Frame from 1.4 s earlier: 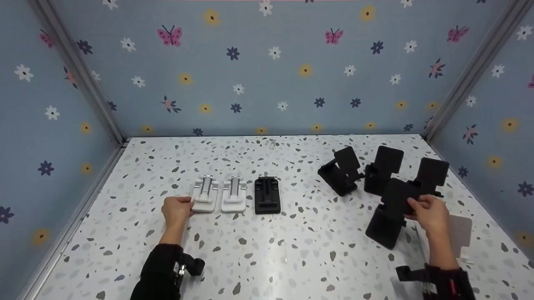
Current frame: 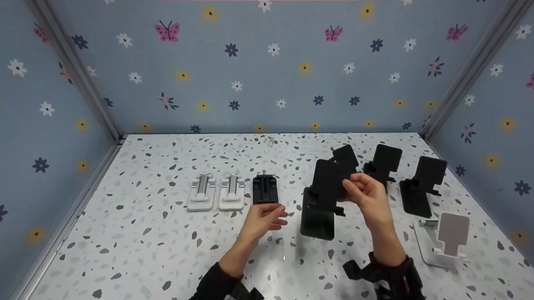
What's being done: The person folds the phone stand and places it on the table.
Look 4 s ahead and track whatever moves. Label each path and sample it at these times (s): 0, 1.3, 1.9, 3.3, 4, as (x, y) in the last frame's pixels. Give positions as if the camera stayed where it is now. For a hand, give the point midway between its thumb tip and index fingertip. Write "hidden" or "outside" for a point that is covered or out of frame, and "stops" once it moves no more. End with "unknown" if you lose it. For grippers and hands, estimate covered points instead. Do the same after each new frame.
black phone stand: (323, 199) (310, 197) (309, 198) (305, 201) (295, 204)
left hand: (277, 202) (293, 213) (292, 211) (291, 212) (283, 206)
right hand: (338, 179) (314, 187) (310, 182) (319, 165) (305, 192)

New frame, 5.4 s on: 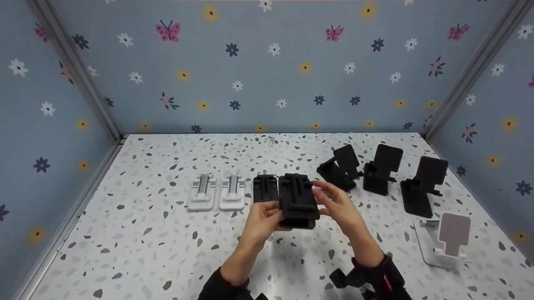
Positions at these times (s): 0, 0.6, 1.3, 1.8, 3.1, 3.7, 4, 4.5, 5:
black phone stand: (298, 201) (303, 196) (305, 197) (289, 196) (167, 195) (169, 193) (169, 193) (176, 190) (170, 193)
black phone stand: (340, 169) (340, 169) (340, 169) (340, 169) (340, 170) (342, 177) (344, 178) (340, 181) (330, 189)
left hand: (284, 204) (280, 195) (285, 202) (268, 199) (144, 198) (146, 196) (144, 198) (168, 179) (259, 196)
right hand: (306, 183) (308, 183) (309, 185) (315, 174) (346, 150) (339, 160) (341, 161) (345, 165) (335, 174)

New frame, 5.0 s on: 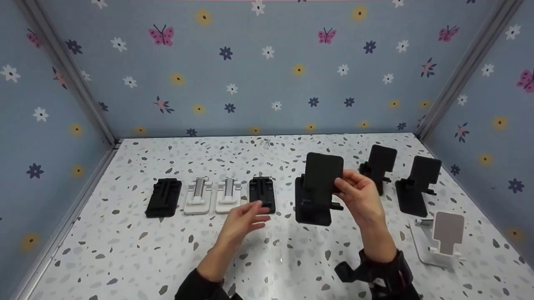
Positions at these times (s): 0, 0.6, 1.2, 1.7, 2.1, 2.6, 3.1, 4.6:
black phone stand: (318, 189) (315, 192) (312, 197) (310, 198) (309, 200) (309, 201) (306, 201) (293, 201)
left hand: (254, 198) (293, 211) (292, 217) (290, 216) (292, 217) (293, 219) (290, 216) (280, 209)
right hand: (329, 175) (323, 180) (319, 191) (316, 187) (316, 185) (318, 183) (324, 172) (298, 210)

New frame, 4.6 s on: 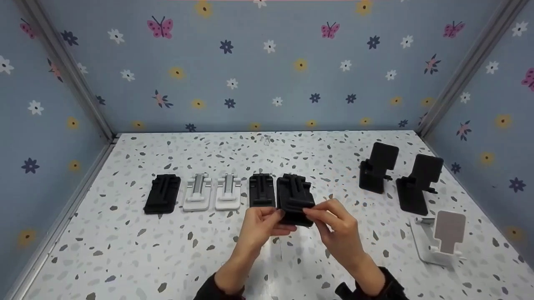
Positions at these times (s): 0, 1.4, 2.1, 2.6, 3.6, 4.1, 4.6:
black phone stand: (295, 200) (301, 195) (298, 201) (289, 211) (267, 244) (265, 246) (262, 244)
left hand: (281, 207) (278, 200) (278, 209) (270, 217) (252, 252) (251, 258) (244, 249)
right hand: (300, 209) (307, 184) (300, 191) (301, 195) (451, 193) (447, 210) (446, 216)

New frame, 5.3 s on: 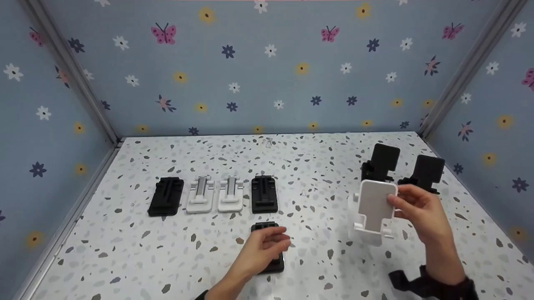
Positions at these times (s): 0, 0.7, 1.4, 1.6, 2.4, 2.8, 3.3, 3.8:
white phone stand: (373, 212) (324, 204) (313, 201) (314, 202) (312, 206) (310, 207) (306, 208) (304, 211)
left hand: (282, 230) (306, 218) (298, 216) (298, 215) (302, 216) (300, 216) (297, 218) (295, 216)
right hand: (382, 193) (336, 182) (318, 198) (319, 199) (318, 188) (323, 183) (324, 184) (323, 202)

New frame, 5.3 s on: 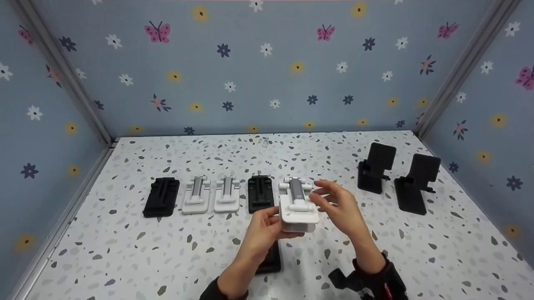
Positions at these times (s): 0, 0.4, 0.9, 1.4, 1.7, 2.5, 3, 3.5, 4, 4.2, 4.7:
white phone stand: (298, 205) (300, 204) (306, 199) (305, 200) (303, 201) (243, 221) (226, 243) (226, 247) stops
black phone stand: (376, 168) (376, 168) (376, 168) (376, 168) (376, 168) (376, 168) (376, 168) (376, 169) (369, 170) (360, 163) (334, 175)
left hand: (288, 210) (285, 207) (285, 203) (284, 206) (283, 209) (224, 228) (205, 251) (206, 255) (202, 258) (203, 251) (253, 217)
right hand: (306, 185) (304, 189) (313, 185) (310, 187) (308, 189) (360, 151) (387, 146) (385, 153) (375, 150) (369, 145) (347, 151)

